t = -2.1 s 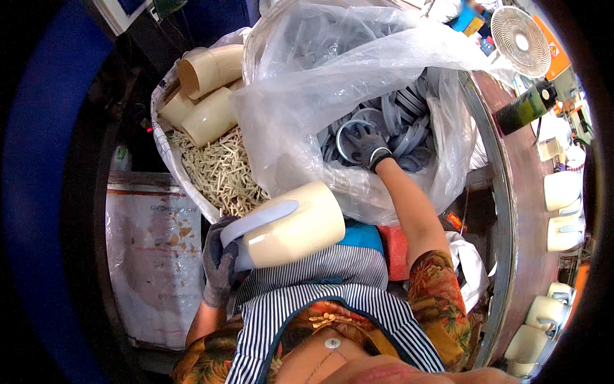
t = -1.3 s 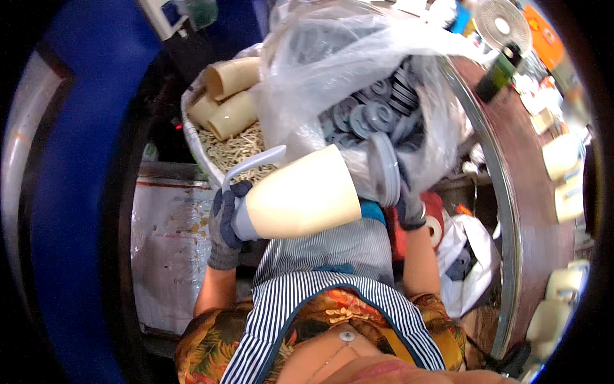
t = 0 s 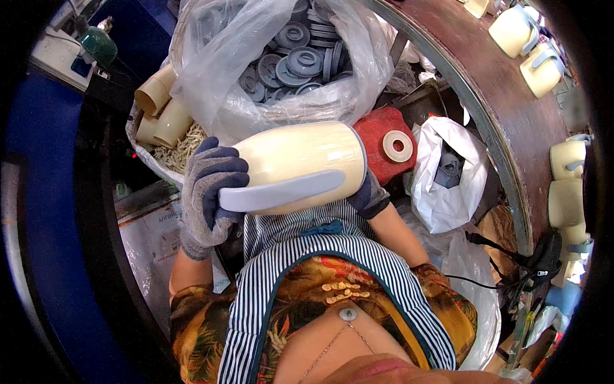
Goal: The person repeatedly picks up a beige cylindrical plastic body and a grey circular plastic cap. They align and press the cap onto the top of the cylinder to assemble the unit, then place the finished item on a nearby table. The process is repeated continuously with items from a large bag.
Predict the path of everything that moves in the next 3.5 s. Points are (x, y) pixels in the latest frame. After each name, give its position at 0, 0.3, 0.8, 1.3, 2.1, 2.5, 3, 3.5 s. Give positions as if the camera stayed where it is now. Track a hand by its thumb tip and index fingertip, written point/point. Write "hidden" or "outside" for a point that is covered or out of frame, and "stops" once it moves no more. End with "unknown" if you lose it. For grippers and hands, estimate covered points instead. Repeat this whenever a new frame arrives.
beige jug with grey handled top: (296, 167) (305, 199) (426, 151) hidden hidden hidden hidden hidden
grey round cap: (363, 158) (362, 178) hidden hidden hidden hidden hidden hidden
beige cylindrical body: hidden hidden hidden hidden (128, 238) (128, 238) (163, 204) (166, 229)
grey jug top with handle: hidden hidden hidden hidden hidden hidden (416, 124) (396, 127)
left hand: (247, 207)/(241, 175) (258, 231)/(266, 222) (396, 178)/(414, 92) (295, 156)/(304, 127) (214, 194)/(198, 186) (166, 236)/(160, 259) (155, 202)/(148, 213) (165, 228)/(154, 233)
right hand: (335, 164)/(316, 159) (340, 171)/(320, 167) (432, 194)/(457, 159) unknown

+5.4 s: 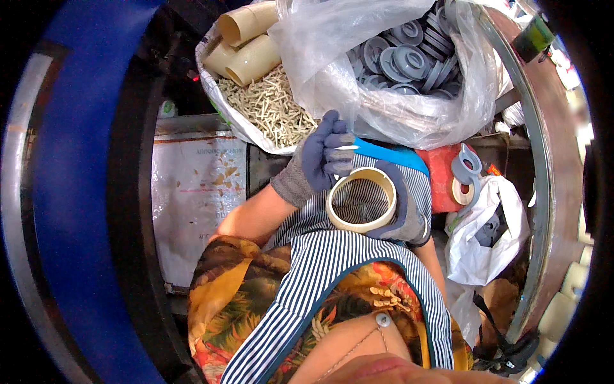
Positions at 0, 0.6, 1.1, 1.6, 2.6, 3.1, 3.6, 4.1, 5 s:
beige cylindrical body: (361, 200) (386, 187) (390, 200) (383, 192) (384, 195) (411, 197) (471, 179) (459, 164) (397, 85)
grey jug top with handle: (466, 166) (466, 166) (464, 149) (405, 149) (398, 154) (394, 143) (488, 166) (466, 144) (345, 117)
cream ring-shaped disc: (462, 190) (462, 190) (462, 190) (462, 190) (462, 190) (466, 185) (518, 223) (486, 138) (470, 199)
left hand: (329, 120)/(335, 125) (362, 145)/(383, 136) (386, 175)/(397, 156) (389, 158)/(393, 149) (383, 169)/(399, 147) (382, 147)/(380, 127) (473, 184)/(491, 140) (452, 156)/(467, 113) (359, 127)/(356, 109)
right hand: (366, 235)/(380, 167) (423, 184)/(431, 140) (481, 172)/(476, 168) (434, 159)/(424, 159) (420, 166)/(421, 164) (449, 185)/(467, 177) (527, 229)/(535, 223) (492, 146)/(501, 132) (455, 127)/(465, 119)

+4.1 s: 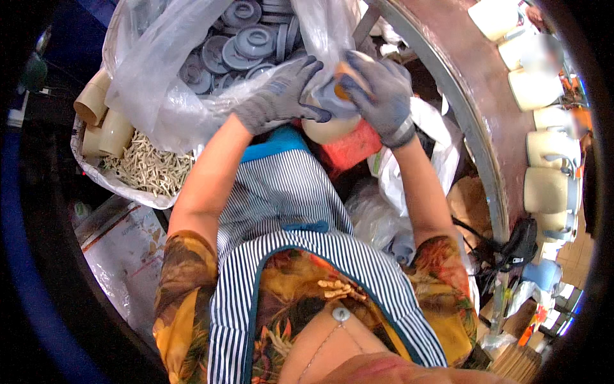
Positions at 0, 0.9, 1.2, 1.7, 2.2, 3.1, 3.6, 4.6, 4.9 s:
beige cylindrical body: (329, 122) (249, 119) (213, 136) (200, 159) (225, 187) (252, 199) (243, 197) (278, 190) (507, 115)
grey jug top with handle: (334, 94) (185, 146) (158, 165) (155, 207) (173, 239) (180, 227) (177, 227) (265, 137) (567, 116)
grey round cap: hidden hidden (288, 43) (295, 163) (297, 156) (322, 179) (312, 177) hidden hidden
cream ring-shaped disc: (349, 77) (372, 138) stops
left hand: (325, 114)/(322, 62) (212, 146)/(203, 131) (180, 170)/(172, 159) (149, 198)/(146, 188) (155, 209)/(164, 202) (171, 171)/(175, 165) (172, 174)/(177, 168) (261, 140)/(255, 87) (251, 134)/(218, 24)
right hand: (364, 79)/(368, 60) (323, 80)/(331, 66) (275, 47)/(295, 32) (295, 183)/(290, 159) (302, 159)/(300, 132) (318, 188)/(319, 157) (360, 171)/(342, 120) (312, 165)/(327, 105) (535, 159)/(530, 143)

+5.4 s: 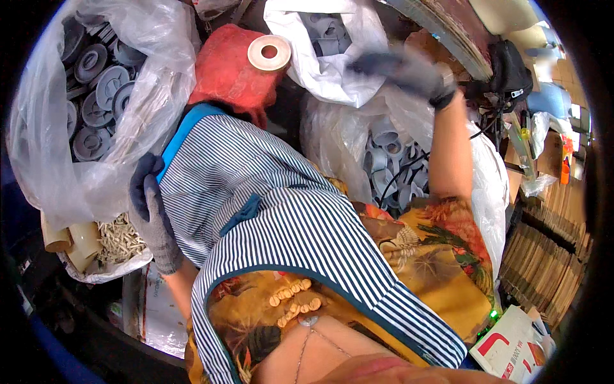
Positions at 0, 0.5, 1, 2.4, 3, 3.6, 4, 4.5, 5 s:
beige cylindrical body: hidden hidden hidden hidden (168, 280) (151, 310) (158, 240) (163, 222) (146, 197)
grey jug top with handle: hidden hidden (269, 82) (296, 9) (256, 40) (245, 42) stops
left hand: (152, 175)/(149, 157) (183, 187)/(174, 169) (308, 116)/(284, 81) (155, 311)/(150, 310) (165, 287)/(175, 305) (171, 300)/(151, 328) (190, 259)/(150, 259) (204, 233)/(177, 220) (125, 228)/(108, 205)
right hand: (371, 75)/(362, 57) (382, 123)/(383, 115) (262, 74)/(267, 51) (317, 21)/(327, 14) (265, 21)/outside (212, 141)/(172, 112) (202, 246)/(138, 193) (210, 231)/(153, 188) (164, 208)/(138, 138)

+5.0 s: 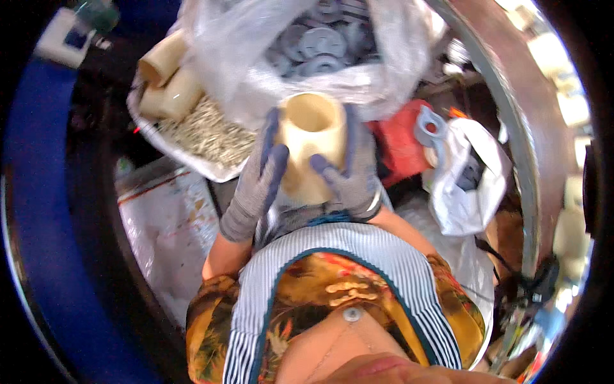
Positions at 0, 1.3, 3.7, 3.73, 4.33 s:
beige cylindrical body: (311, 144) (321, 182) (276, 164) (276, 162) (420, 138)
grey jug top with handle: (430, 128) (327, 121) (219, 124) (217, 123) (428, 98)
cream ring-shaped disc: (432, 155) (432, 155) hidden hidden (441, 145)
left hand: (271, 139)/(268, 110) (306, 131)/(318, 127) (207, 145)/(211, 128) (207, 146)/(211, 127) (430, 135)/(413, 72)
right hand: (316, 165)/(351, 113) (357, 112)/(354, 123) (406, 131)/(417, 118) (407, 128)/(419, 116) (419, 155)/(429, 137)

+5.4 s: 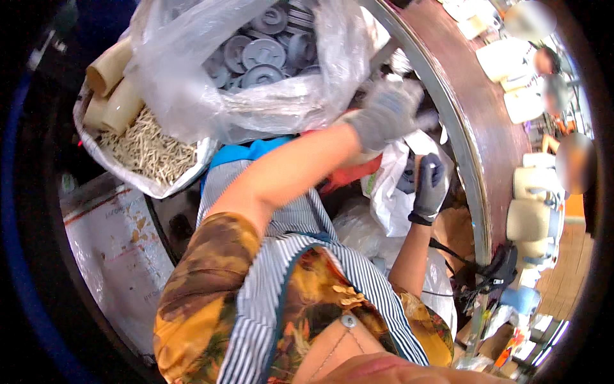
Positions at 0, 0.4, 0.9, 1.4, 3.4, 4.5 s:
beige cylindrical body: (363, 149) (262, 133) (205, 158) (212, 170) hidden hidden
grey jug top with handle: (408, 108) (200, 152) (161, 193) (163, 205) hidden hidden
grey round cap: hidden hidden (279, 68) (295, 174) hidden hidden
cream ring-shaped disc: (422, 146) (358, 153) (360, 153) (362, 153) (362, 153) hidden
left hand: (414, 122)/(404, 98) (205, 134)/(195, 107) (153, 181)/(146, 165) (143, 187)/(146, 171) (286, 185)/(297, 153) (331, 233)/(341, 214)
right hand: (426, 160)/(428, 156) (353, 129)/(360, 116) (274, 84)/(284, 61) (297, 193)/(296, 160) unknown

